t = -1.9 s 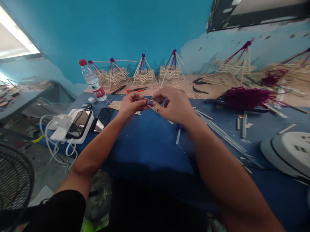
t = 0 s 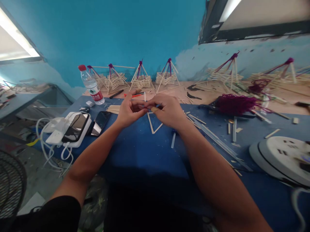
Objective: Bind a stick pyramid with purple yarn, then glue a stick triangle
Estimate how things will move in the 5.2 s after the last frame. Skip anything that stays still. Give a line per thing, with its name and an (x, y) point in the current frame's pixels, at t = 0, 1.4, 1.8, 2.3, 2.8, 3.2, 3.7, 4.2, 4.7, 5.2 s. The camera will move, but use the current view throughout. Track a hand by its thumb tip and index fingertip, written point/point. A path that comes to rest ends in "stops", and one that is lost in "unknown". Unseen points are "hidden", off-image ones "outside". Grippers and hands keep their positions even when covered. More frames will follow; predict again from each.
stick pyramid tied with purple yarn: (154, 120) (154, 120) (151, 115) (152, 118) (149, 112) (153, 113) (147, 108) (146, 110) (145, 112) (146, 114)
left hand: (152, 111)/(141, 92) (151, 109)/(140, 98) (149, 108)/(137, 96) (150, 110)/(139, 97) (150, 110)/(141, 97) (145, 107)/(135, 97) (149, 107)/(135, 98) (145, 109)/(139, 103) stops
right hand: (151, 107)/(144, 108) (152, 105)/(146, 104) (149, 108)/(145, 103) (149, 107)/(147, 111) (150, 106)/(150, 112) (156, 100)/(158, 107) (146, 107)/(143, 108) (148, 110)/(146, 111) (146, 111)/(146, 113) (148, 112)/(150, 115)

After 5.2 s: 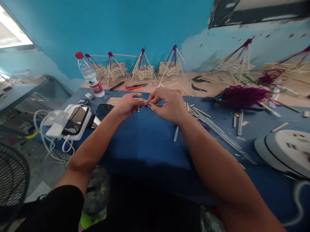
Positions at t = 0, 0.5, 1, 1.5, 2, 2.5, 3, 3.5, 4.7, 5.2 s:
stick pyramid tied with purple yarn: (148, 106) (157, 113) (157, 114) (156, 114) (153, 113) (150, 118) (150, 116) stops
left hand: (149, 102)/(142, 97) (154, 104)/(145, 91) (154, 105)/(148, 92) (156, 104)/(147, 89) (155, 102)/(142, 90) (154, 99)/(141, 88) (154, 110)/(148, 86) (155, 108)/(148, 85) (153, 105)/(146, 87) (153, 105)/(147, 87)
right hand: (151, 104)/(153, 107) (152, 99)/(157, 99) (150, 101)/(159, 100) (150, 102)/(158, 97) (146, 101)/(157, 95) (149, 111)/(153, 103) (152, 103)/(156, 99) (149, 104)/(151, 102) (151, 114)/(155, 115) (158, 104)/(160, 103)

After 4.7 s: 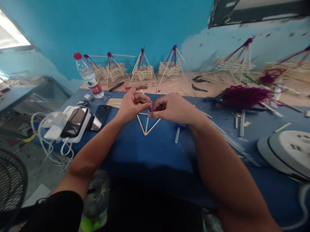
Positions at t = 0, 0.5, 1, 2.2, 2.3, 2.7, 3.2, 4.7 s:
right hand: (152, 115)/(156, 116) (158, 105)/(160, 104) (154, 111)/(155, 112) (151, 105)/(151, 101) (150, 107)/(150, 102) (150, 103)/(150, 101) (151, 104)/(150, 109) (148, 105)/(154, 97)

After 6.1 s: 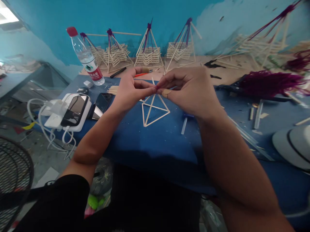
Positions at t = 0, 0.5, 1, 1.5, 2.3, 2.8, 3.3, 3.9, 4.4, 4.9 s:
stick pyramid tied with purple yarn: (154, 108) (152, 109) (151, 109) (151, 111) (163, 107) (157, 105) (159, 105) (155, 107) (155, 109) (160, 118)
left hand: (158, 90)/(149, 71) (159, 94)/(151, 74) (156, 96)/(153, 75) (158, 103)/(157, 78) (162, 101)/(161, 84) (157, 92)/(158, 86) (158, 93)/(160, 81) (162, 90)/(155, 74) (161, 93)/(158, 80) (168, 112)/(157, 96)
right hand: (151, 92)/(158, 91) (154, 93)/(159, 91) (158, 95)/(158, 91) (160, 91)/(158, 90) (174, 79)/(174, 81) (168, 94)/(162, 93) (168, 88)/(159, 86) (159, 81)/(161, 79) (148, 81)/(147, 80) unknown

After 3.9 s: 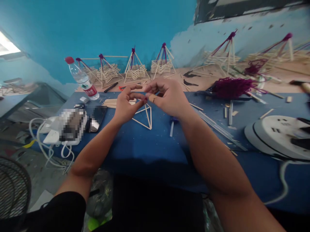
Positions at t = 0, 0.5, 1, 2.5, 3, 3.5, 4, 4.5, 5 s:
stick pyramid tied with purple yarn: (144, 115) (144, 117) (147, 124) (151, 117) (151, 117) (148, 122) (146, 121) (145, 125) (144, 124)
orange utility knife: (130, 86) (130, 86) hidden (177, 69) (171, 67) (174, 74) (182, 109) (185, 105) (182, 107)
left hand: (148, 100)/(141, 88) (148, 103)/(143, 93) (153, 118)/(143, 107) (149, 107)/(136, 100) (150, 107)/(136, 98) (149, 106)/(136, 94) (147, 104)/(139, 94) (147, 102)/(141, 89) (152, 106)/(145, 91)
right hand: (144, 94)/(145, 92) (138, 93)/(137, 93) unknown

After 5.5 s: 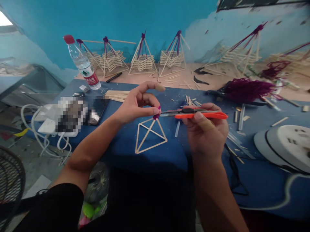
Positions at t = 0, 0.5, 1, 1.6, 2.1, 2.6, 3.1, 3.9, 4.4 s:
orange utility knife: (198, 114) (196, 124) (192, 118) (193, 116) (197, 118) (197, 118) (198, 118) (197, 118) (198, 122)
left hand: (165, 116)/(162, 92) (163, 123)/(162, 104) (163, 113)/(159, 100) (162, 113)/(158, 99) (163, 117)/(159, 101) (161, 123)/(164, 106) (164, 128)/(165, 110) (163, 119)/(157, 109) (163, 121)/(154, 110)
right hand: (193, 112)/(203, 107) (193, 124)/(202, 117) (189, 115)/(198, 110) (192, 114)/(199, 110) (194, 116)/(201, 111) (195, 115)/(200, 112) (197, 115)/(201, 112) (197, 115)/(201, 112) (196, 119)/(203, 118)

